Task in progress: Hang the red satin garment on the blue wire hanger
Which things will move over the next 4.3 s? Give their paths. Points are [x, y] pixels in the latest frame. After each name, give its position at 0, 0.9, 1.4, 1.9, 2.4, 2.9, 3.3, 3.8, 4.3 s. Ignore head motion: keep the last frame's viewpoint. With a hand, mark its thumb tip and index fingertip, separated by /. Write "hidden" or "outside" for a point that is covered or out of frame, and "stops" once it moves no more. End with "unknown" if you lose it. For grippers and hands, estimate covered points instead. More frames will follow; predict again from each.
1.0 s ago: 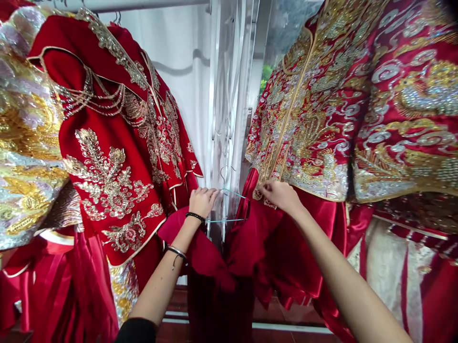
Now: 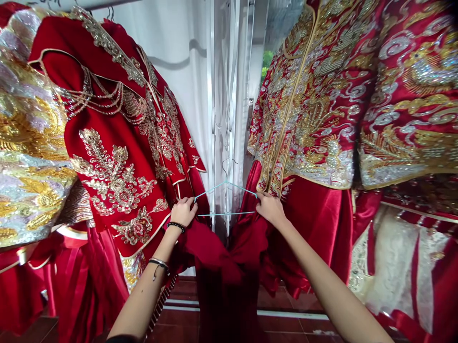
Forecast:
red satin garment: [226, 276] [225, 265] [224, 270] [224, 266] [227, 276] [225, 274] [226, 274] [225, 280] [227, 279]
left hand: [195, 204]/[195, 199] [205, 194]/[200, 200] [205, 196]/[199, 203] [189, 221]/[196, 210] [193, 202]/[193, 201] [191, 201]/[195, 187] [199, 199]/[197, 202] [188, 215]/[194, 204] [193, 214]/[194, 204]
right hand: [260, 204]/[255, 196] [247, 192]/[254, 197] [247, 195]/[255, 200] [280, 207]/[262, 198] [259, 195]/[255, 196] [254, 191]/[249, 180] [253, 196]/[253, 197] [254, 208]/[258, 196] [258, 208]/[259, 193]

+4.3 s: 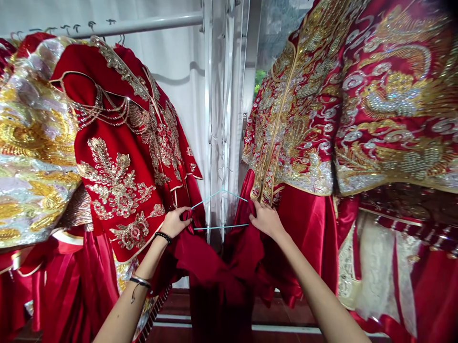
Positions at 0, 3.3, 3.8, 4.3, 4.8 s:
red satin garment: [222, 284] [223, 295] [216, 286] [216, 287] [215, 279]
left hand: [190, 219]/[191, 210] [180, 213]/[184, 212] [181, 217]/[184, 215] [180, 219]/[184, 216] [177, 220]/[183, 219]
right hand: [252, 214]/[252, 200] [260, 213]/[268, 203] [251, 205]/[251, 205] [252, 206]/[253, 205] [259, 197]/[259, 195]

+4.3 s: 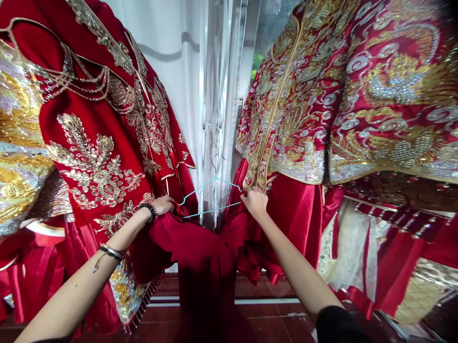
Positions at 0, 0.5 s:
right hand: [244, 194]/[245, 193] [251, 186]/[251, 184]

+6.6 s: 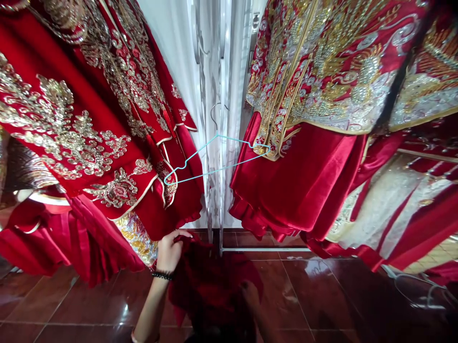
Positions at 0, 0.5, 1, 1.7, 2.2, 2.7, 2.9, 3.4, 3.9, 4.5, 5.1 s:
red satin garment: [213, 286] [226, 284] [227, 288] [219, 292] [224, 288] [224, 288] [225, 288] [227, 287] [228, 290] [226, 278] [210, 269]
left hand: [178, 247]/[189, 237] [172, 262]/[181, 248] [173, 263]/[179, 252] [162, 266]/[167, 254] [167, 258]/[167, 252] [167, 255]/[171, 251] [169, 256]/[172, 259] [182, 255]/[180, 272] [198, 254]/[206, 245] [213, 225]/[214, 215] [206, 220]/[209, 213]

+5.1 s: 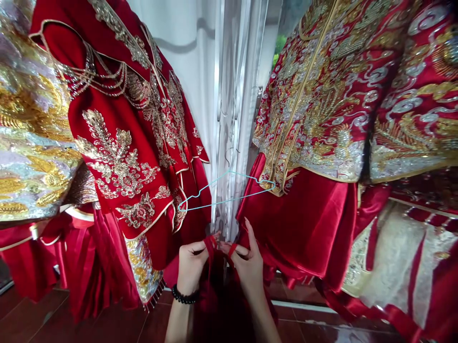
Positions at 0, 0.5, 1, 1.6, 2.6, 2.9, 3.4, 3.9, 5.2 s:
red satin garment: [220, 300] [209, 299] [216, 305] [219, 303] [207, 296] [213, 288] [216, 288] [213, 288] [228, 292]
left hand: [219, 247]/[221, 240] [212, 253]/[214, 252] [215, 263]/[220, 266] [219, 254]/[225, 255] [185, 205]/[184, 202] [193, 194]/[193, 195] [206, 200]/[205, 201] [203, 204]/[203, 204] [262, 190]/[271, 175]
right hand: [226, 245]/[246, 224] [216, 248]/[235, 227] [220, 248]/[243, 230] [223, 256]/[229, 236] [239, 256]/[238, 247] [248, 256]/[247, 247] [254, 257]/[253, 248] [246, 258]/[245, 249] [256, 264]/[254, 251]

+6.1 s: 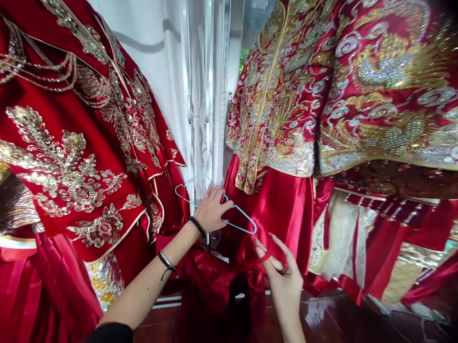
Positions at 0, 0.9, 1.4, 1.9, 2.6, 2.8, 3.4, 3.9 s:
red satin garment: [218, 291] [207, 270] [209, 271] [208, 272] [216, 276] [216, 278] [223, 283] [223, 273]
left hand: [227, 221]/[231, 206] [225, 213]/[231, 197] [226, 213]/[233, 198] stops
right hand: [260, 250]/[271, 235] [236, 210]/[228, 197] [231, 203]/[227, 195] [242, 203]/[238, 204] [239, 277]/[241, 281] [243, 265]/[247, 269] [264, 245]/[257, 236] [257, 213]/[257, 207]

